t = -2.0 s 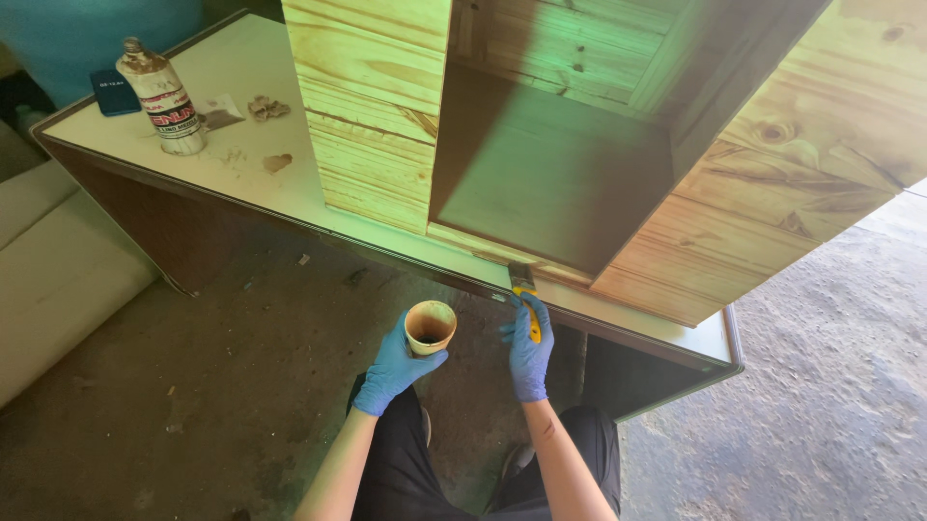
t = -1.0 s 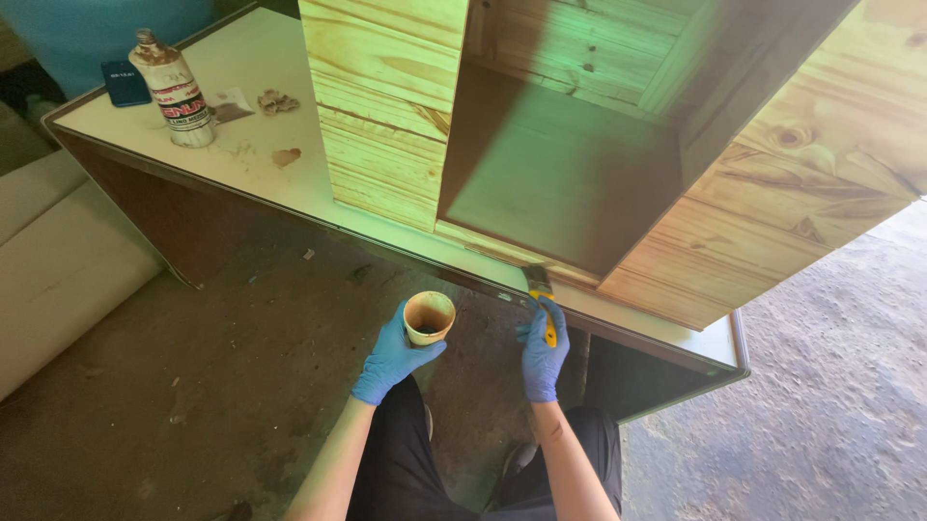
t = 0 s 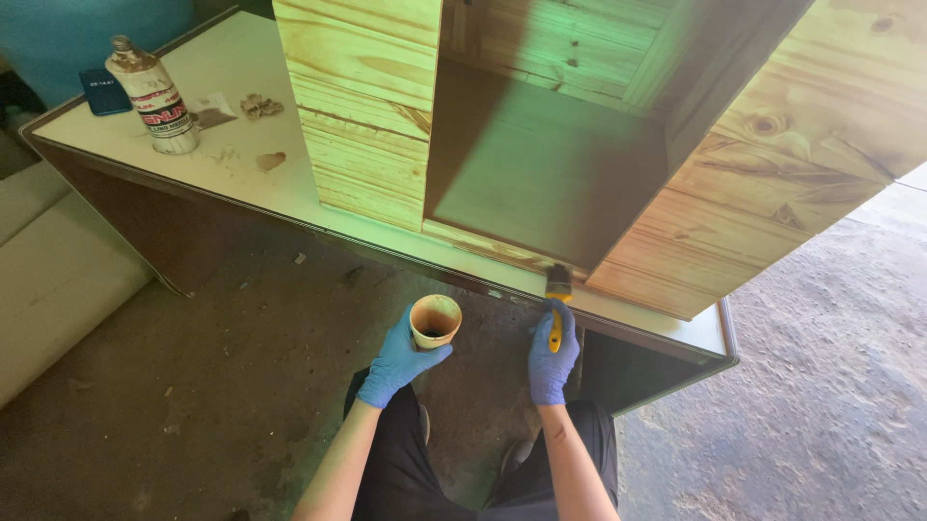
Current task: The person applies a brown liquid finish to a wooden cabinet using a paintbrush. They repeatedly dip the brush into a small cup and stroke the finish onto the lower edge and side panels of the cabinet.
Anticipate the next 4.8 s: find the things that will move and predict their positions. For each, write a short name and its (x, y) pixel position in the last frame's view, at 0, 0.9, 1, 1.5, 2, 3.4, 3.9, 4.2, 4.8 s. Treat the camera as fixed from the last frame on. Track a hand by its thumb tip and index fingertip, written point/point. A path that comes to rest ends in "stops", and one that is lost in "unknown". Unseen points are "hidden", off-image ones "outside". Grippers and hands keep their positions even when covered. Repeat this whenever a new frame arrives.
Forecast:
small paper cup: (435, 320) (426, 321) (426, 320) (429, 319) (447, 322) (453, 326) (451, 328) (460, 329) (463, 330)
yellow-handled paintbrush: (558, 305) (480, 281) (477, 280) (512, 286) (568, 307) (551, 295) stops
left hand: (457, 346)/(437, 315) (447, 346)/(427, 315) (447, 347)/(427, 315) (450, 345)/(430, 313) (467, 349)/(450, 316) (470, 355)/(454, 321) (472, 356)/(456, 322) (482, 360)/(466, 326) (484, 359)/(469, 328)
right hand: (548, 317)/(553, 300) (473, 297)/(472, 280) (471, 298)/(470, 279) (505, 302)/(507, 285) (562, 322)/(565, 305) (541, 313)/(541, 293) stops

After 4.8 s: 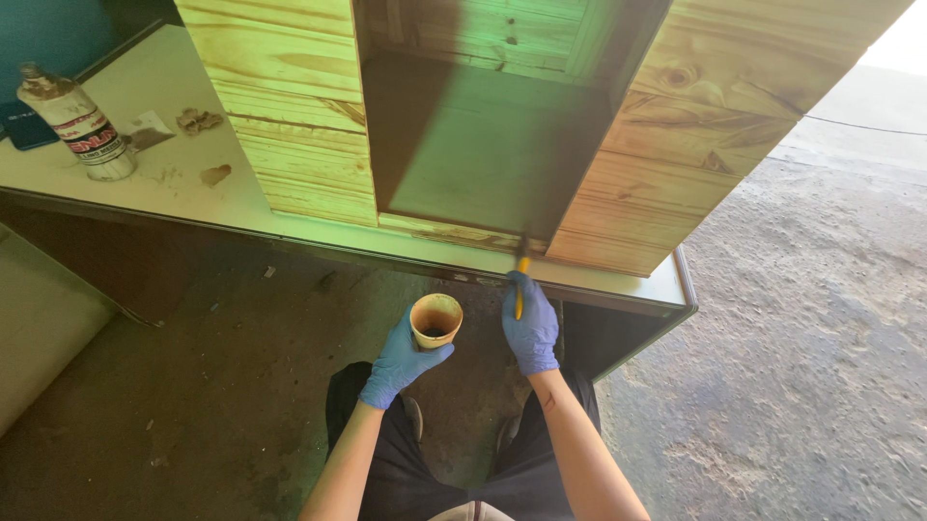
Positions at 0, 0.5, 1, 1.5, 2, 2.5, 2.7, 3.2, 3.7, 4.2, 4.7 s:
small paper cup: (436, 320) (436, 320) (436, 321) (433, 317) (413, 320) (428, 329) (442, 343) (466, 383) (468, 380) (468, 351) (446, 305)
yellow-handled paintbrush: (521, 274) (517, 273) (523, 273) (539, 269) (518, 267) (515, 271) (535, 296) (490, 369) (494, 370) (508, 349) (525, 308)
left hand: (460, 345)/(442, 316) (460, 346)/(441, 316) (460, 348)/(441, 316) (455, 346)/(435, 313) (438, 346)/(418, 313) (452, 354)/(431, 324) (461, 371)/(445, 335) (479, 412)/(474, 356) (480, 406)/(474, 358) (483, 372)/(470, 336) (467, 329)/(445, 299)
right hand: (514, 291)/(511, 275) (510, 293)/(506, 278) (513, 283)/(510, 272) (528, 268)/(530, 262) (508, 267)/(510, 261) (518, 268)/(513, 265) (544, 287)/(530, 284) (481, 368)/(488, 364) (490, 373)/(492, 370) (504, 352)/(503, 346) (543, 306)/(531, 301)

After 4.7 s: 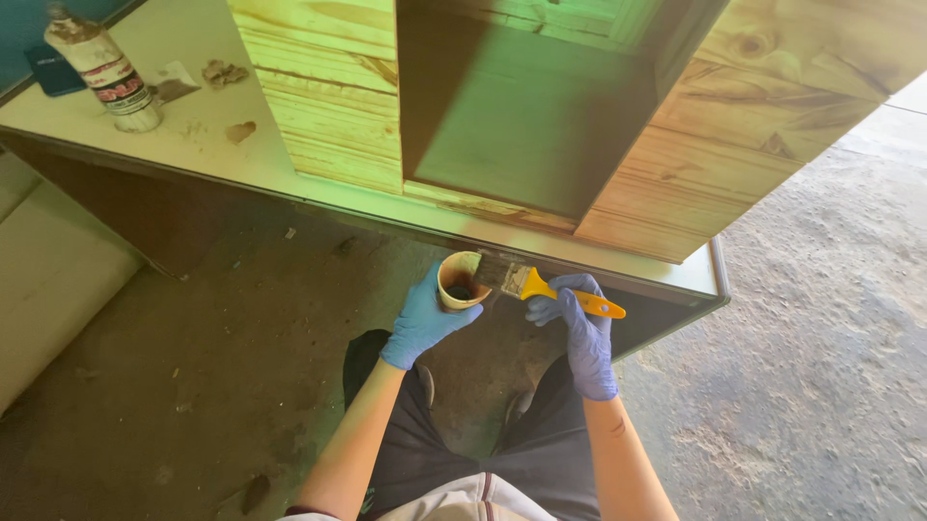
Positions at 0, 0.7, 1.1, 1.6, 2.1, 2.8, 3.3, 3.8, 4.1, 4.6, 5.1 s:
small paper cup: (463, 279) (446, 282) (437, 286) (442, 289) (428, 292) (413, 289) (407, 289) (406, 289) (405, 288) (398, 288) (397, 291)
yellow-handled paintbrush: (545, 288) (524, 226) (495, 221) (538, 232) (559, 245) (464, 219) (459, 202) (458, 192) (454, 190) (441, 210) (428, 216)
left hand: (483, 305)/(463, 274) (470, 308)/(444, 273) (459, 313)/(436, 278) (463, 317)/(442, 285) (451, 318)/(428, 283) (435, 314)/(410, 281) (428, 313)/(404, 281) (429, 312)/(405, 281) (428, 313)/(402, 281) (422, 311)/(398, 280) (418, 313)/(395, 283)
right hand: (564, 288)/(552, 281) (533, 228)/(530, 221) (496, 221)/(499, 217) (540, 234)/(544, 229) (563, 245)/(566, 243) (464, 219)/(471, 216) (457, 203)/(463, 197) (458, 193)/(462, 186) (451, 195)/(456, 185) (440, 219)/(441, 210) (428, 228)/(432, 220)

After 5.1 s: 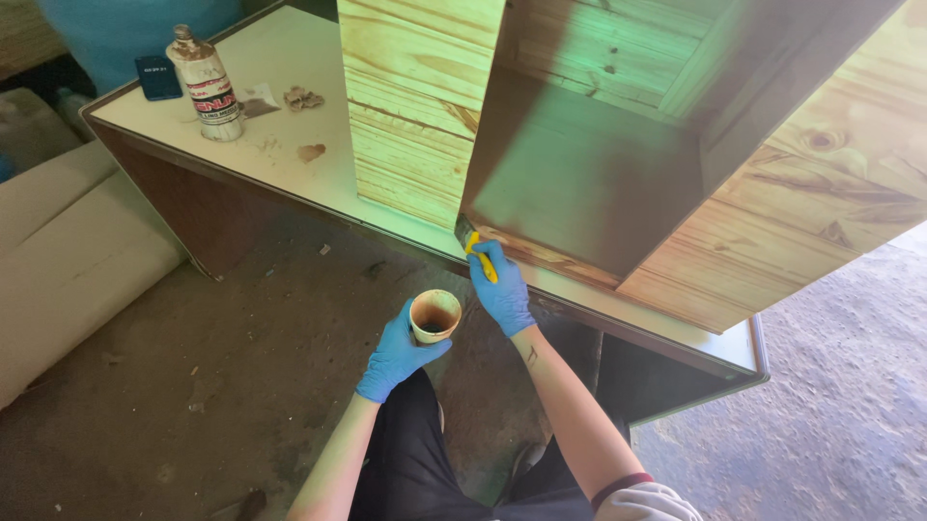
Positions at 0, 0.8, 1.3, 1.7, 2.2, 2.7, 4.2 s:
small paper cup: (435, 316) (437, 313) (438, 312) (431, 313) (429, 313) (433, 310) (406, 311)
yellow-handled paintbrush: (475, 247) (486, 254) (504, 264) (518, 265) (507, 262) (488, 256) (472, 265)
left hand: (452, 340)/(433, 307) (454, 340)/(435, 308) (457, 338)/(438, 307) (449, 337)/(431, 306) (445, 337)/(428, 306) (451, 336)/(432, 303) (427, 334)/(407, 305)
right hand: (473, 259)/(478, 252) (485, 265)/(488, 260) (502, 276)/(504, 271) (514, 274)/(518, 269) (504, 273)/(508, 269) (486, 267)/(491, 261) (458, 270)/(472, 272)

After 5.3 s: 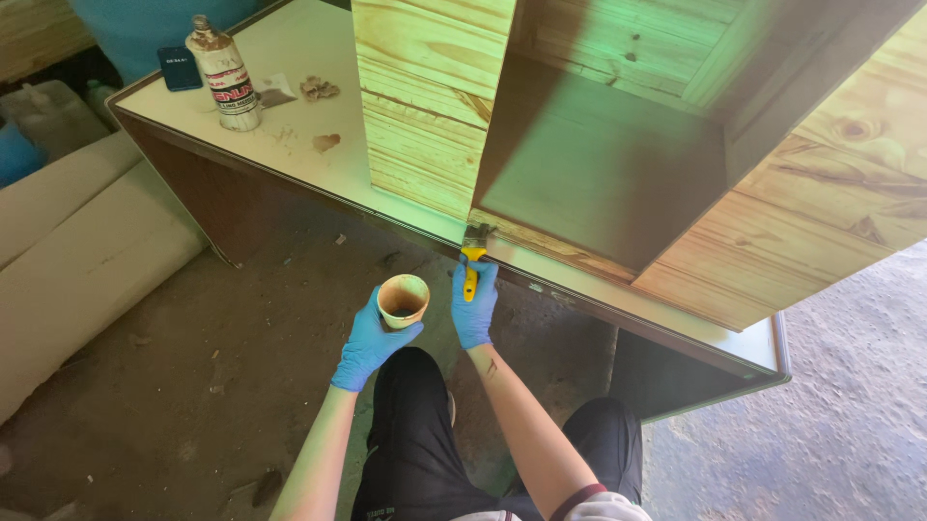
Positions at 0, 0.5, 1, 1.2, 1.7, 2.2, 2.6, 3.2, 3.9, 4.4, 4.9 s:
small paper cup: (403, 300) (403, 300) (409, 302) (406, 302) (407, 305) (441, 351) (458, 363) (444, 319) (367, 283) (351, 289) (337, 292)
yellow-handled paintbrush: (472, 260) (473, 258) (476, 265) (479, 260) (493, 270) (477, 342) (477, 357) (489, 317) (426, 233) (393, 230) (374, 225)
left hand: (424, 323)/(402, 293) (423, 326)/(402, 293) (430, 326)/(409, 293) (427, 326)/(406, 294) (428, 329)/(404, 297) (456, 378)/(442, 331) (477, 388)/(465, 340) (459, 340)/(440, 313) (392, 306)/(365, 273) (375, 311)/(349, 280) (363, 312)/(336, 282)
right hand: (458, 262)/(470, 267) (459, 261)/(472, 265) (462, 273)/(476, 276) (466, 269)/(478, 271) (488, 273)/(496, 277) (475, 327)/(482, 343) (472, 349)/(488, 353) (491, 321)/(499, 321) (431, 248)/(431, 244) (382, 247)/(385, 232) (357, 241)/(363, 225)

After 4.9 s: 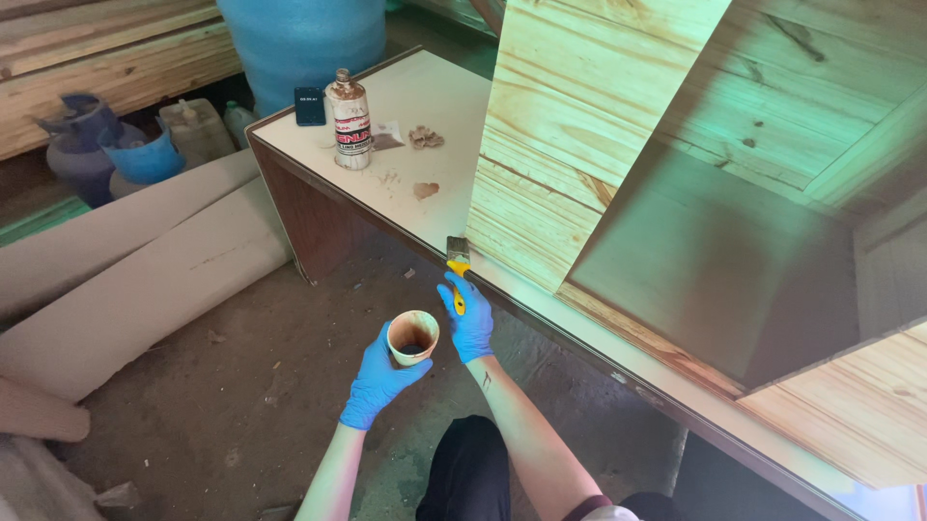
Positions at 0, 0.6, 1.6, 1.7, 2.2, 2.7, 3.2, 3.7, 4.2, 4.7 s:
small paper cup: (411, 336) (413, 337) (414, 339) (415, 340) (428, 342) (436, 343) (443, 344) (462, 351) (466, 355) (475, 360)
yellow-handled paintbrush: (458, 274) (464, 279) (473, 280) (481, 284) (487, 285) (516, 316) (532, 319) (526, 311) (554, 335) (572, 345)
left hand: (433, 361)/(412, 325) (433, 365)/(413, 325) (434, 367)/(414, 328) (435, 366)/(416, 327) (447, 372)/(428, 332) (456, 374)/(436, 335) (463, 374)/(443, 333) (483, 383)/(464, 341) (485, 385)/(469, 345) (493, 389)/(477, 349)
right hand: (438, 287)/(446, 272) (446, 293)/(454, 278) (452, 294)/(462, 280) (461, 300)/(473, 286) (467, 303)/(478, 287) (492, 329)/(506, 314) (509, 333)/(523, 317) (507, 330)/(517, 314) (533, 350)/(544, 337) (555, 362)/(563, 348)

